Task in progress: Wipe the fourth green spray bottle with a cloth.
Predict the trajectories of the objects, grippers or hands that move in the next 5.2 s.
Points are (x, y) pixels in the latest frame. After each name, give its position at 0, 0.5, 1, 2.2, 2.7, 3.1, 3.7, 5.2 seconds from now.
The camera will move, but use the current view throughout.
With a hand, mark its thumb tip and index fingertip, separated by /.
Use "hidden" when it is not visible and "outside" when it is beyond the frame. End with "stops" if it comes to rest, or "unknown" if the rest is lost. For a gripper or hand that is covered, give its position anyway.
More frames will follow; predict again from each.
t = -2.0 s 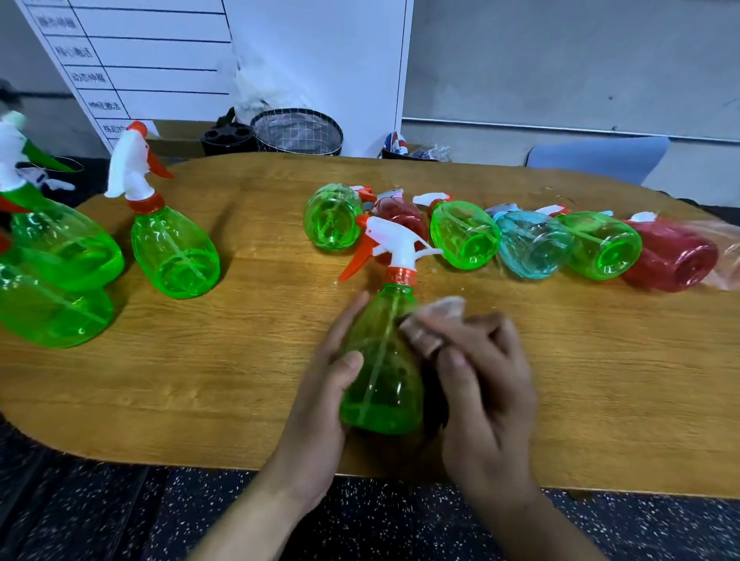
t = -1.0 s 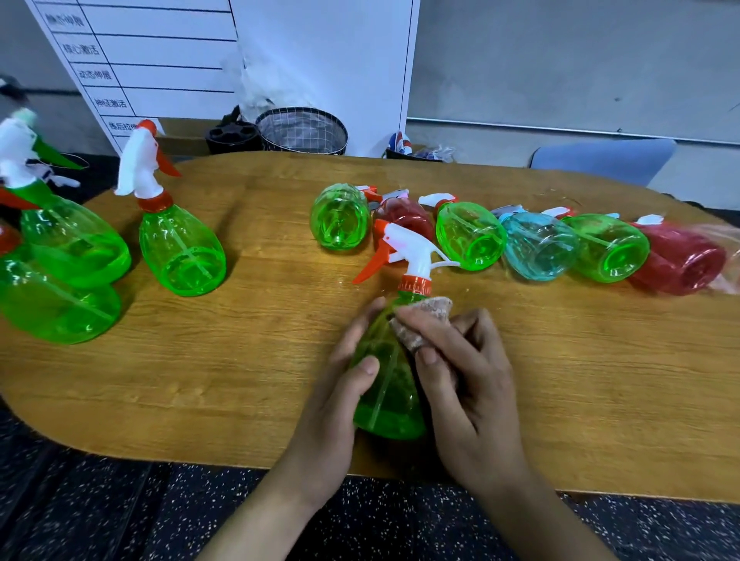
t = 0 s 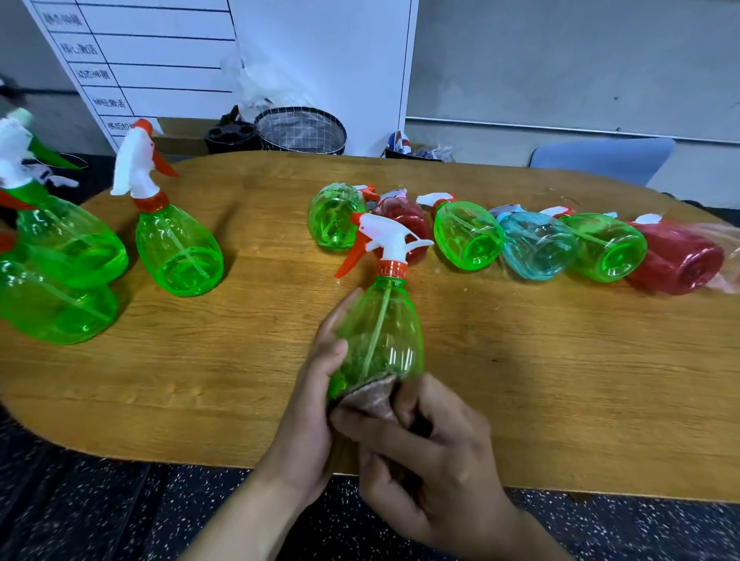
green spray bottle: (382, 332) (402, 343) (389, 328) (386, 360) (412, 364) (390, 332) (400, 342) (387, 329)
brown cloth: (372, 398) (465, 329) (385, 368) (427, 327) (441, 318) (377, 391) (447, 333) (378, 382)
left hand: (352, 343)/(373, 298) (395, 361)/(377, 287) (366, 335)/(377, 288) (376, 344)/(390, 299) (388, 362)/(410, 317) (360, 338)/(380, 289) (407, 363)/(388, 291) (359, 341)/(382, 292)
right hand: (369, 432)/(342, 406) (488, 319)/(462, 296) (380, 398)/(362, 374) (410, 344)/(401, 310) (446, 329)/(433, 300) (365, 421)/(351, 395) (446, 328)/(444, 300) (374, 412)/(357, 384)

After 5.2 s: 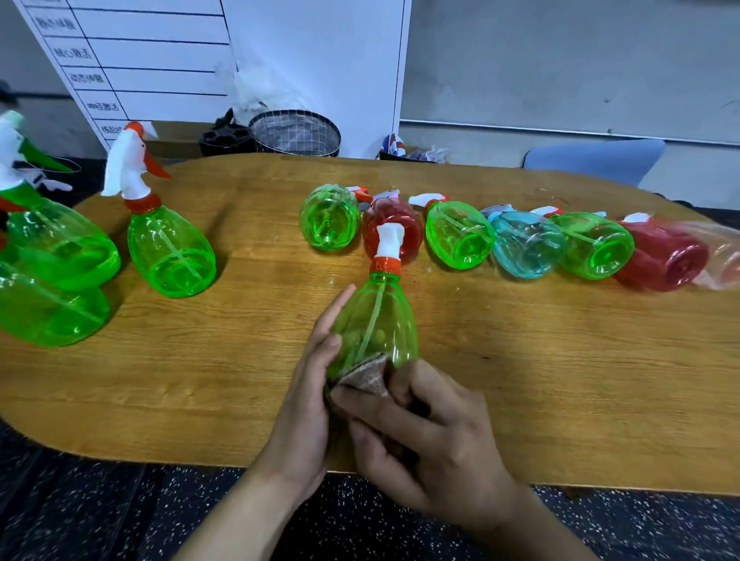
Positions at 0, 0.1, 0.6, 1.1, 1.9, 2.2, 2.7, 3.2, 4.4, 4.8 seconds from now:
green spray bottle: (377, 326) (369, 329) (384, 330) (369, 353) (382, 339) (381, 336) (376, 355) (387, 350) (374, 324) (390, 356)
brown cloth: (368, 378) (405, 332) (380, 371) (407, 324) (429, 334) (428, 328) (404, 313) (418, 311) (359, 378) (419, 317)
left hand: (349, 338)/(372, 290) (352, 339)/(374, 294) (349, 343)/(375, 296) (350, 349)/(378, 304) (403, 365)/(375, 293) (395, 359)/(372, 289) (372, 346)/(378, 300) (372, 338)/(385, 298) (347, 325)/(370, 288) (372, 342)/(396, 306)
right hand: (364, 408)/(347, 380) (400, 364)/(386, 330) (372, 405)/(358, 371) (404, 356)/(390, 319) (435, 335)/(429, 296) (444, 327)/(435, 289) (400, 349)/(386, 316) (422, 335)/(416, 297) (355, 408)/(337, 380) (427, 328)/(414, 300)

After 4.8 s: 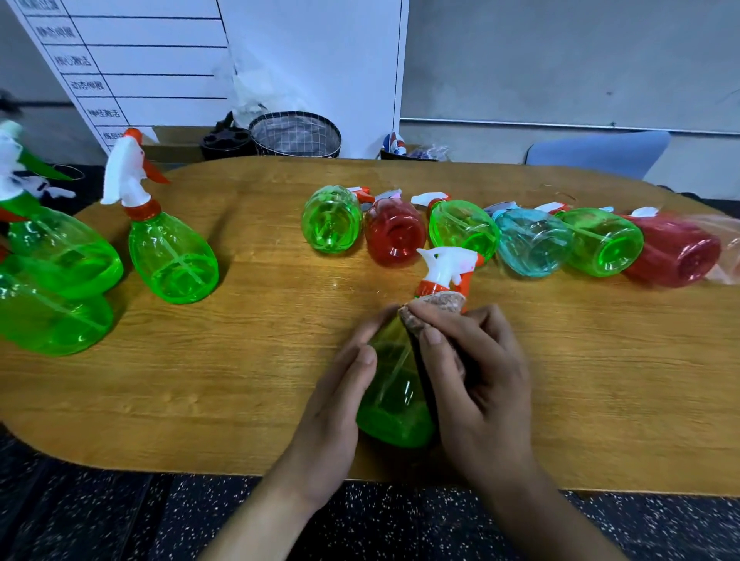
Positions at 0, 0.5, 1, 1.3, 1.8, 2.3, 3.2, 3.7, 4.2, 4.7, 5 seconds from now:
green spray bottle: (397, 361) (375, 335) (395, 337) (384, 340) (392, 349) (374, 323) (369, 348) (382, 336) (398, 339) (382, 353) (383, 331)
brown cloth: (425, 320) (417, 330) (444, 326) (415, 309) (423, 313) (409, 337) (406, 342) (442, 360) (438, 366) (414, 325) (377, 391)
left hand: (378, 346)/(401, 309) (382, 344)/(370, 293) (394, 359)/(375, 294) (369, 342)/(369, 289) (380, 345)/(386, 295) (365, 335)/(375, 291) (364, 334)/(375, 292) (349, 330)/(369, 290) (383, 344)/(375, 288) (367, 348)/(382, 300) (355, 338)/(374, 288)
right hand: (433, 332)/(420, 303) (418, 359)/(406, 328) (466, 324)/(455, 295) (421, 331)/(412, 290) (435, 335)/(427, 295) (410, 375)/(396, 336) (402, 371)/(392, 324) (452, 336)/(441, 312) (452, 335)/(438, 316) (413, 346)/(399, 306) (382, 423)/(358, 394)

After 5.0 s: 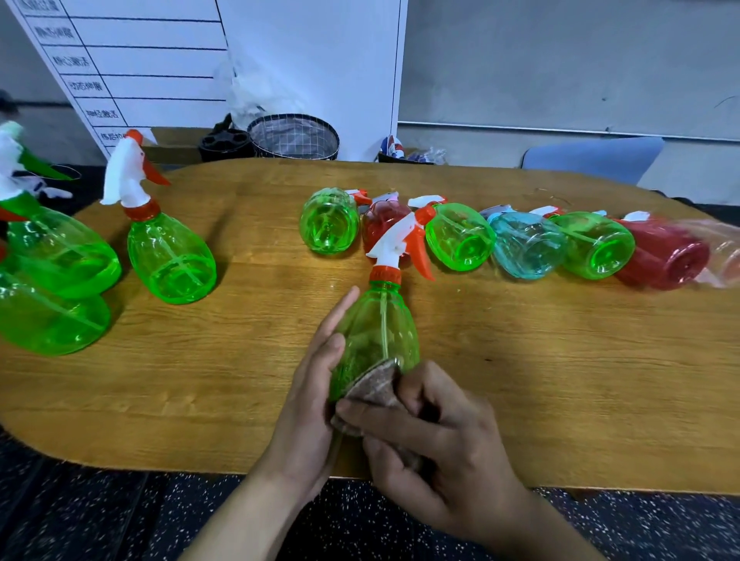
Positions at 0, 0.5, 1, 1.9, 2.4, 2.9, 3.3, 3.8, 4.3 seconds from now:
green spray bottle: (379, 331) (375, 341) (389, 358) (375, 332) (373, 336) (387, 335) (381, 354) (398, 358) (371, 343)
brown cloth: (372, 390) (398, 341) (417, 321) (368, 380) (426, 376) (427, 366) (407, 316) (421, 314) (410, 331)
left hand: (352, 337)/(370, 289) (362, 337)/(379, 297) (367, 344)/(385, 305) (345, 332)/(369, 293) (401, 373)/(364, 289) (364, 340)/(367, 289) (366, 339)/(377, 296) (377, 348)/(392, 302) (356, 332)/(375, 295)
right hand: (378, 421)/(354, 393) (396, 375)/(380, 338) (427, 337)/(411, 305) (366, 414)/(347, 378) (435, 336)/(419, 320) (444, 332)/(430, 304) (412, 340)/(396, 304) (439, 327)/(420, 294) (416, 363)/(400, 328)

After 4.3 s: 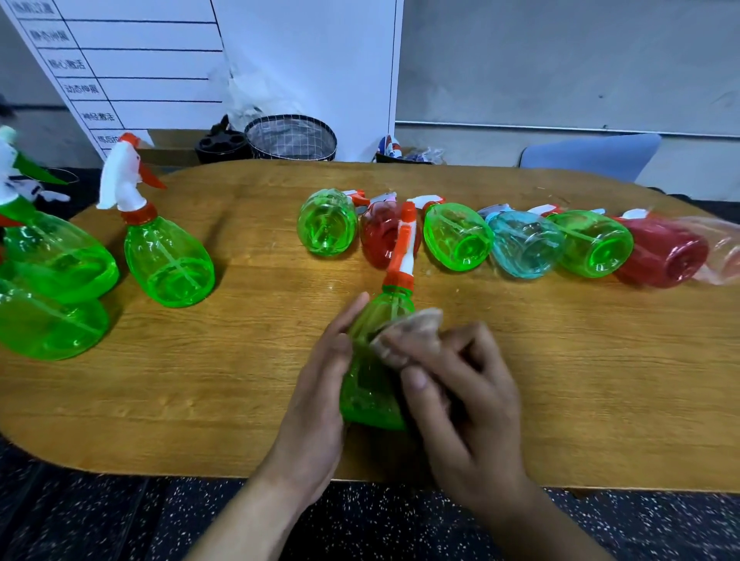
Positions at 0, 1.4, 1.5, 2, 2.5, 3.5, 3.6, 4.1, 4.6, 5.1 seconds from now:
green spray bottle: (370, 345) (389, 341) (385, 341) (377, 329) (373, 351) (374, 334) (374, 334) (413, 354) (417, 358) (434, 365)
brown cloth: (408, 333) (436, 369) (432, 364) (377, 366) (411, 332) (410, 334) (413, 326) (472, 300) (477, 296) (463, 279)
left hand: (354, 334)/(374, 297) (368, 349)/(374, 293) (359, 348)/(372, 294) (355, 340)/(374, 294) (355, 346)/(373, 299) (408, 367)/(363, 312) (404, 382)/(367, 312) (430, 409)/(403, 316) (435, 418)/(410, 321) (450, 434)/(427, 327)
right hand: (415, 365)/(398, 329) (448, 330)/(432, 320) (447, 322)/(434, 311) (371, 405)/(355, 373) (407, 359)/(395, 327) (418, 326)/(417, 293) (416, 322)/(415, 290) (454, 294)/(453, 275) (464, 292)/(462, 279) (449, 282)/(450, 267)

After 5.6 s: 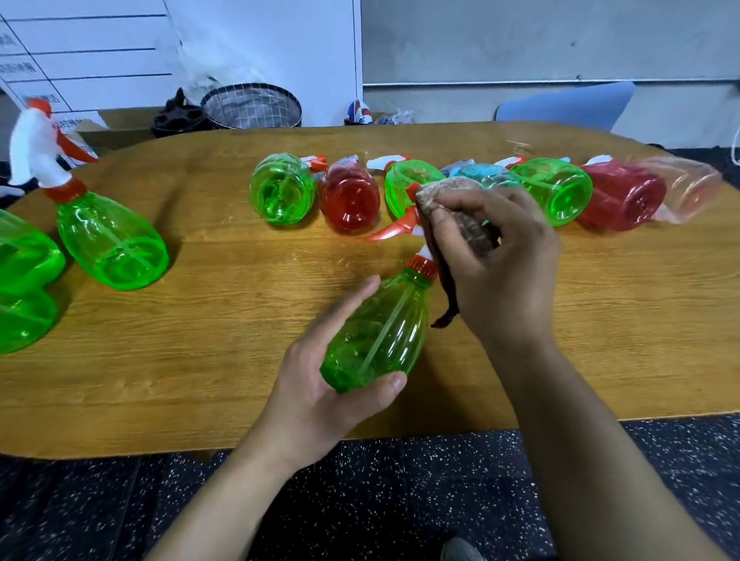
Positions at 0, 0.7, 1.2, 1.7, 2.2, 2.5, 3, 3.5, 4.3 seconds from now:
green spray bottle: (388, 315) (378, 310) (376, 313) (379, 314) (382, 315) (376, 314) (342, 288) (320, 270) (321, 271)
brown cloth: (456, 226) (445, 248) (439, 252) (446, 258) (477, 252) (454, 271) (444, 296) (374, 283) (378, 288)
left hand: (403, 382)/(380, 283) (395, 375)/(371, 281) (395, 372)/(372, 279) (393, 380)/(375, 287) (396, 378)/(380, 284) (393, 380)/(378, 286) (373, 340)/(329, 260) (343, 319)/(306, 248) (352, 312)/(302, 245)
right hand: (442, 214)/(444, 201) (427, 251)/(427, 239) (420, 254)/(422, 243) (438, 208)/(431, 195) (473, 195)/(468, 185) (434, 224)/(431, 218) (434, 243)/(432, 251) (381, 268)/(376, 260) (384, 269)/(375, 260)

